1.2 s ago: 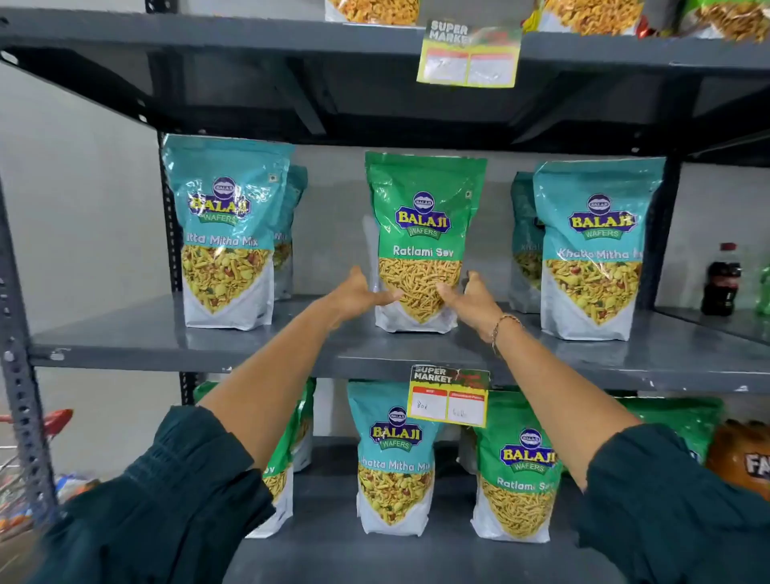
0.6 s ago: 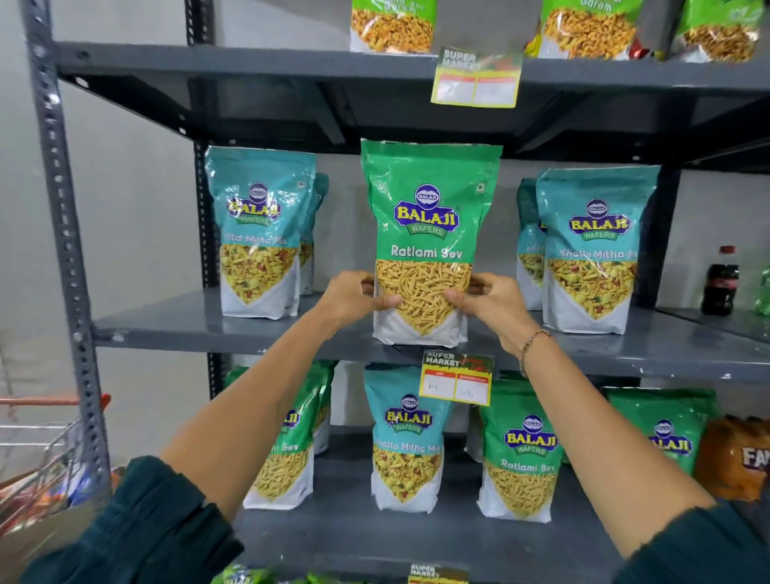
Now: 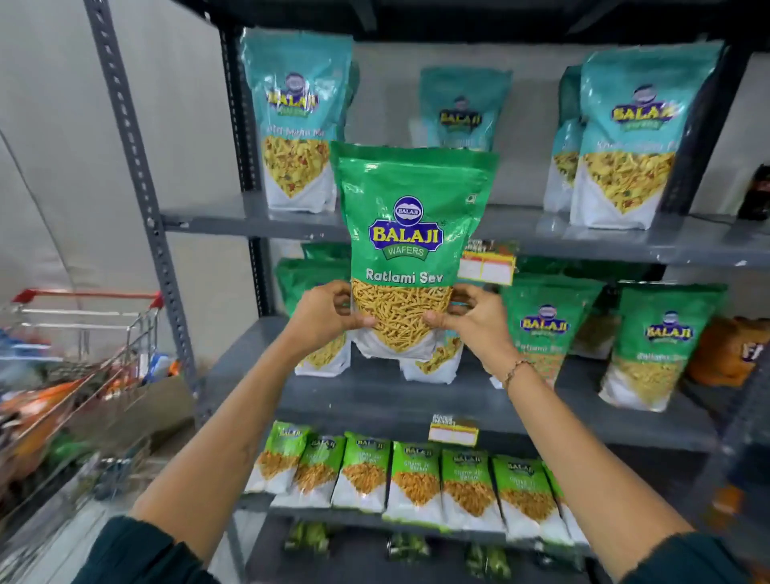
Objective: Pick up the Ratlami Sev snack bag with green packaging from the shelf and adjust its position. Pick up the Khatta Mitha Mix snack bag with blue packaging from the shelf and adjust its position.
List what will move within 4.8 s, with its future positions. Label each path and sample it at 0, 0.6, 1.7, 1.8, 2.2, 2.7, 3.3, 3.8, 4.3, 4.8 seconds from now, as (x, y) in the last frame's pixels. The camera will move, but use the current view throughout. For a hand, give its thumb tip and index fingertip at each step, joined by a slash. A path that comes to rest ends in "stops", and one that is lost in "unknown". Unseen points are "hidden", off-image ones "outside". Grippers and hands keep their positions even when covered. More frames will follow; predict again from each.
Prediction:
green Ratlami Sev snack bag: (407, 253) (371, 330) stops
blue Khatta Mitha Mix snack bag: (436, 358) (436, 358) (436, 358) (433, 317) (439, 326) (485, 355) (471, 272) (471, 127) (469, 122) (471, 133)
left hand: (375, 327)/(363, 304) (354, 378)/(336, 360) (426, 357)/(395, 346) (419, 355)/(394, 343) (427, 371)/(415, 340) (461, 401)/(449, 365) (443, 351)/(423, 308) (447, 210)/(432, 181) (452, 186)/(431, 163) (453, 189)/(441, 177)
right hand: (421, 317)/(438, 293) (382, 370)/(397, 354) (439, 358)/(465, 342) (436, 361)/(451, 345) (446, 371)/(464, 363) (482, 406)/(501, 398) (477, 358)/(492, 324) (480, 214)/(490, 197) (478, 188)/(486, 173) (478, 191)/(484, 181)

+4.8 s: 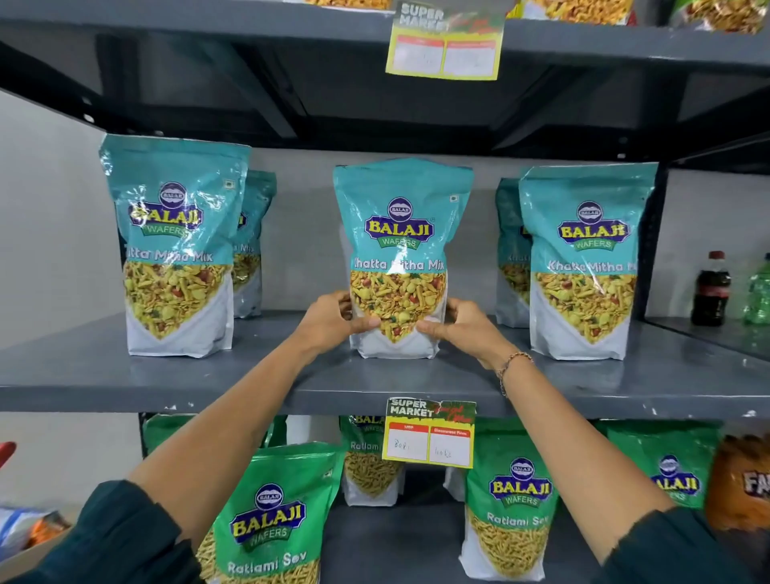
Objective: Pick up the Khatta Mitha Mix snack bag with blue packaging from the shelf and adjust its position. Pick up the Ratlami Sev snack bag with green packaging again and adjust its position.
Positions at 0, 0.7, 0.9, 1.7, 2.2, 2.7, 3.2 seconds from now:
green Ratlami Sev snack bag: (271, 530) (271, 530) (271, 530) (271, 530) (311, 517) (375, 488) (373, 486)
blue Khatta Mitha Mix snack bag: (399, 256) (389, 331) stops
left hand: (383, 325)/(368, 306) (357, 302)/(343, 297) (347, 326)/(349, 335) outside/(203, 583) outside/(262, 567) (359, 576)/(336, 542) (357, 572)/(333, 540)
right hand: (415, 326)/(421, 309) (446, 322)/(444, 311) (417, 345)/(407, 339) outside outside/(342, 554) (402, 565)/(403, 530) (399, 561)/(404, 525)

